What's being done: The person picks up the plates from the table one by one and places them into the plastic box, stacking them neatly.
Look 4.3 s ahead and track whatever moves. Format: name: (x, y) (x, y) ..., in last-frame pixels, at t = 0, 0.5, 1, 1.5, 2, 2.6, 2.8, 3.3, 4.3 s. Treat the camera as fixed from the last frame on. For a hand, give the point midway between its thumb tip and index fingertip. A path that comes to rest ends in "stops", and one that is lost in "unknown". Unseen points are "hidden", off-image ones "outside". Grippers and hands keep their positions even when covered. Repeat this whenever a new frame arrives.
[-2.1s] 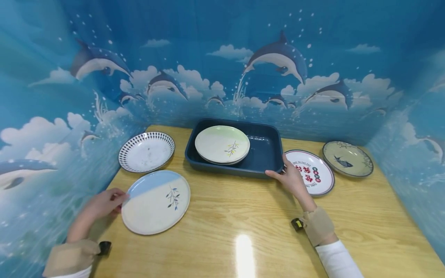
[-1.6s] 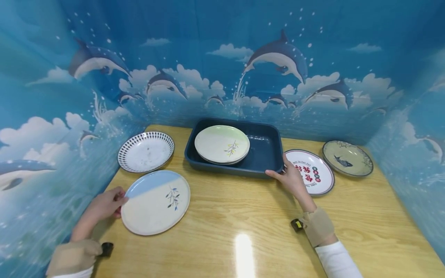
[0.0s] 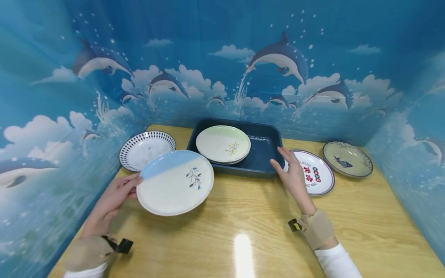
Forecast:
blue and cream plate with leaf sprig: (175, 183) (215, 165) (232, 170) (235, 163) (231, 141) (228, 142) (228, 142) (225, 142) (224, 143)
left hand: (142, 176) (182, 157) (202, 158) (203, 150) (194, 137) (197, 147) stops
right hand: (273, 154) (255, 158) (263, 168) (265, 161) (259, 141) (253, 141) (252, 141) (249, 141) (247, 145)

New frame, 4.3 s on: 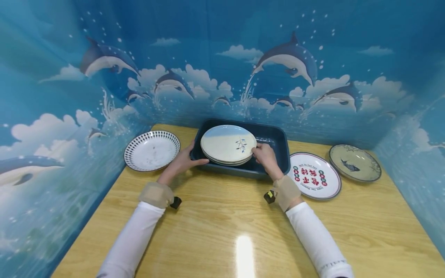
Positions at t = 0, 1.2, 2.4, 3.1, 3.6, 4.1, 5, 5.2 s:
white plate with black patterned rim: (152, 151) (152, 151) (152, 151) (152, 151) (152, 151) (149, 153) (179, 145) (196, 147)
left hand: (201, 148) (201, 148) (131, 140) (133, 161) (129, 160) (127, 163) (153, 150) (167, 149)
right hand: (252, 146) (255, 148) (288, 157) (288, 157) (288, 157) (288, 158) (286, 154) (277, 149)

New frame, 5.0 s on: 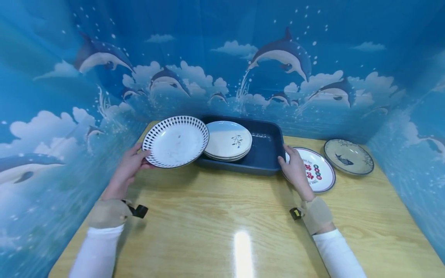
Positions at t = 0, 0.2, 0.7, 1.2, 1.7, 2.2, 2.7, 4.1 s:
white plate with black patterned rim: (175, 141) (192, 143) (222, 151) (227, 152) (238, 141) (232, 134) (227, 134) (225, 134)
left hand: (149, 147) (164, 145) (193, 148) (200, 145) (196, 139) (199, 144) unknown
right hand: (282, 150) (273, 144) (251, 149) (256, 154) (265, 145) (258, 137) (253, 138) (250, 134)

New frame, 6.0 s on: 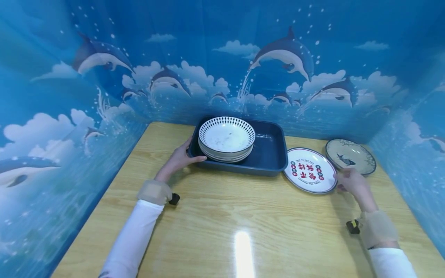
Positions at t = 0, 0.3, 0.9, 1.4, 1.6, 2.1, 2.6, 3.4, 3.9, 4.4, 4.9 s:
white plate with red Chinese characters: (310, 170) (310, 170) (312, 171) (321, 173) (331, 171) (313, 158) (259, 156) (235, 157) (225, 131) stops
left hand: (199, 145) (199, 145) (199, 145) (199, 145) (199, 145) (190, 140) (218, 148) (205, 149) (197, 130) (199, 127) (201, 129)

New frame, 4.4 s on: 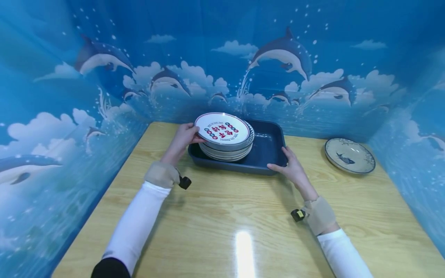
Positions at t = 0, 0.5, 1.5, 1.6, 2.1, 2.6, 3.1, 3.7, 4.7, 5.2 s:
left hand: (199, 126) (200, 128) (200, 129) (201, 129) (202, 129) (200, 130) (194, 136) (191, 142) stops

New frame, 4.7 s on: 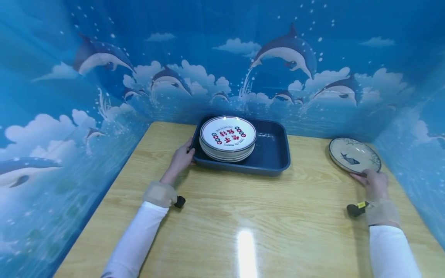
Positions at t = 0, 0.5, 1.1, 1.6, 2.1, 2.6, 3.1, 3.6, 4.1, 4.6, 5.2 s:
beige plate with blue fish: (355, 156) (352, 156) (340, 151) (317, 146) (275, 152) (254, 163) (250, 168) (247, 166) (243, 148) (231, 125) (229, 129)
left hand: (191, 142) (192, 142) (192, 143) (189, 145) (208, 146) (227, 158) (225, 160) (221, 159) (215, 146) (207, 127) (209, 130)
right hand: (373, 174) (363, 168) (355, 165) (339, 157) (301, 157) (282, 164) (277, 169) (275, 166) (274, 148) (280, 151) (280, 158)

